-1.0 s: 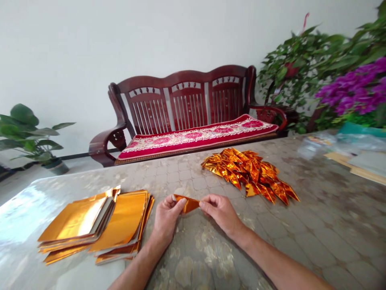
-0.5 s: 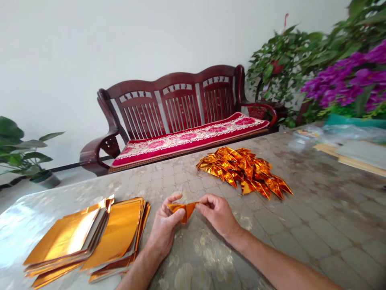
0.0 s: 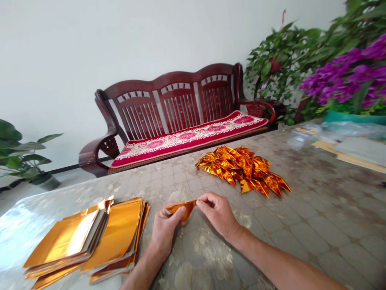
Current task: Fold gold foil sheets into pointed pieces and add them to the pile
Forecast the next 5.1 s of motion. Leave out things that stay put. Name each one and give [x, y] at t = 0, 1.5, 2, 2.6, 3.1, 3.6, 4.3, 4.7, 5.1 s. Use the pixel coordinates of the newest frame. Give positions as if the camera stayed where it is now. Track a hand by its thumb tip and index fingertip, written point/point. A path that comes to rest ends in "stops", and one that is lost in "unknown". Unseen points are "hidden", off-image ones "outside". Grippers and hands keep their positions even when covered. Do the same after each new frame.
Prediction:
folded gold foil piece: [184, 209] [189, 210] [188, 219] [189, 220] [187, 220] [188, 223] [189, 209] [190, 205] [190, 204]
left hand: [186, 207]/[186, 210] [187, 207]/[189, 211] [187, 206]/[187, 205] [185, 206]/[184, 215] [186, 203]/[184, 217] [190, 210]/[190, 205] [193, 228]/[193, 217] [191, 216]/[192, 218] [188, 212]/[191, 214]
right hand: [198, 201]/[196, 206] [199, 205]/[197, 207] [198, 208]/[194, 207] [196, 209]/[194, 212] [197, 212]/[197, 219] [203, 215]/[192, 211] [198, 217]/[192, 218] [199, 216]/[196, 214] [198, 214]/[196, 214]

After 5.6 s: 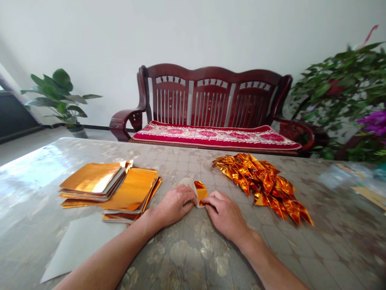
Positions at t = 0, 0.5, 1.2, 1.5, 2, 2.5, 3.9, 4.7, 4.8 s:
folded gold foil piece: [201, 194] [204, 195] [205, 202] [206, 202] [202, 202] [201, 198] [202, 194] stops
left hand: [192, 202]/[197, 207] [187, 198]/[195, 204] [198, 208]/[200, 208] [191, 206]/[202, 200] [192, 203]/[199, 205] [187, 202]/[197, 204] [192, 201]/[196, 206] [181, 205]/[194, 210] [180, 205]/[195, 211]
right hand: [207, 203]/[201, 203] [206, 206]/[204, 208] [214, 196]/[213, 191] [218, 195]/[213, 188] [201, 214]/[200, 212] [199, 210]/[197, 210] [200, 203]/[202, 207] stops

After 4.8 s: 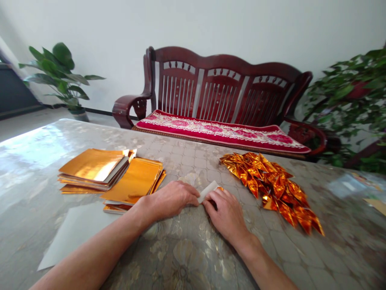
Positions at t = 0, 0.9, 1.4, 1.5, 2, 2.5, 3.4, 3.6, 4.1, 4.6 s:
left hand: [185, 202]/[201, 209] [184, 202]/[201, 208] [187, 202]/[200, 208] [186, 204]/[199, 209] [183, 206]/[200, 210] [180, 211]/[201, 209] [184, 205]/[201, 207] [183, 205]/[201, 207] [182, 206]/[200, 208] [186, 205]/[201, 208]

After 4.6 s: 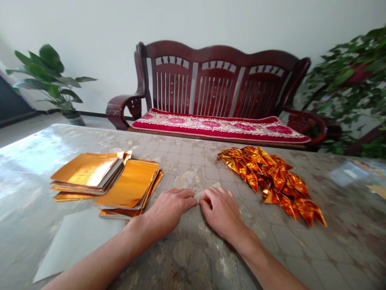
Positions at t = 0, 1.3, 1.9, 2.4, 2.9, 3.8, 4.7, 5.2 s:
folded gold foil piece: [201, 193] [201, 195] [203, 197] [203, 197] [204, 196] [212, 196] stops
left hand: [184, 205]/[199, 207] [191, 214]/[198, 210] [194, 216]/[199, 212] [194, 215]/[198, 214] [196, 215]/[202, 210] [204, 216]/[208, 212] [206, 215]/[211, 210] [201, 210]/[207, 208]
right hand: [205, 199]/[205, 204] [204, 200]/[205, 204] [210, 197]/[208, 197] [211, 198]/[208, 195] [212, 197]/[207, 192] [217, 196]/[217, 186] [223, 198]/[216, 194] [218, 198]/[210, 200]

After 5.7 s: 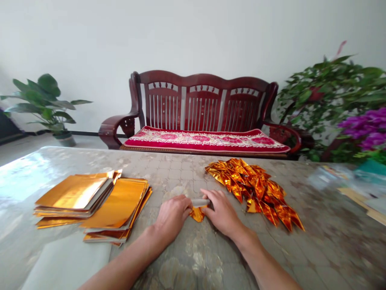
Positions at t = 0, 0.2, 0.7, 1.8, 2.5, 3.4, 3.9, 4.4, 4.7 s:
folded gold foil piece: [198, 209] [196, 210] [197, 213] [190, 212] [192, 209] [189, 216] [190, 220] stops
left hand: [189, 209]/[190, 213] [189, 207]/[188, 199] [188, 207]/[187, 210] [179, 211]/[186, 212] [187, 203]/[188, 207] [191, 199]/[191, 205] [191, 203]/[191, 210] [190, 203]/[191, 210] [191, 200]/[191, 209]
right hand: [206, 206]/[200, 190] [206, 207]/[199, 196] [205, 206]/[201, 208] [194, 218]/[198, 216] [202, 209]/[200, 217] [193, 206]/[192, 208] [197, 203]/[194, 206] [198, 207]/[191, 205] [197, 209]/[188, 201]

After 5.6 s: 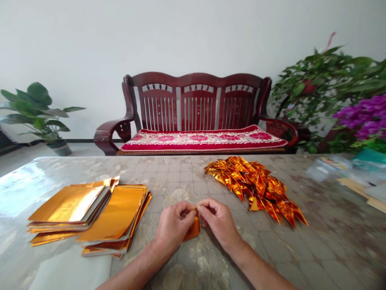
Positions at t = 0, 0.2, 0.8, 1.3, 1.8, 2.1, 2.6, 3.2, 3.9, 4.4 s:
folded gold foil piece: [194, 226] [195, 229] [195, 230] [194, 214] [204, 203] [205, 204] [203, 205] [197, 204] [197, 207] [196, 214]
left hand: [193, 210]/[196, 216] [194, 213]/[196, 220] [197, 212]/[196, 219] [188, 196]/[194, 205] [191, 201]/[194, 197] [192, 207]/[195, 202] [190, 208]/[192, 209] [186, 202]/[181, 197] [189, 203]/[185, 210] [191, 206]/[185, 214]
right hand: [198, 205]/[197, 210] [200, 207]/[200, 213] [198, 204]/[203, 213] [202, 199]/[204, 203] [214, 192]/[215, 195] [214, 192]/[214, 195] [211, 194]/[212, 197] [207, 199]/[207, 197] [207, 203]/[208, 206] [206, 209]/[210, 216]

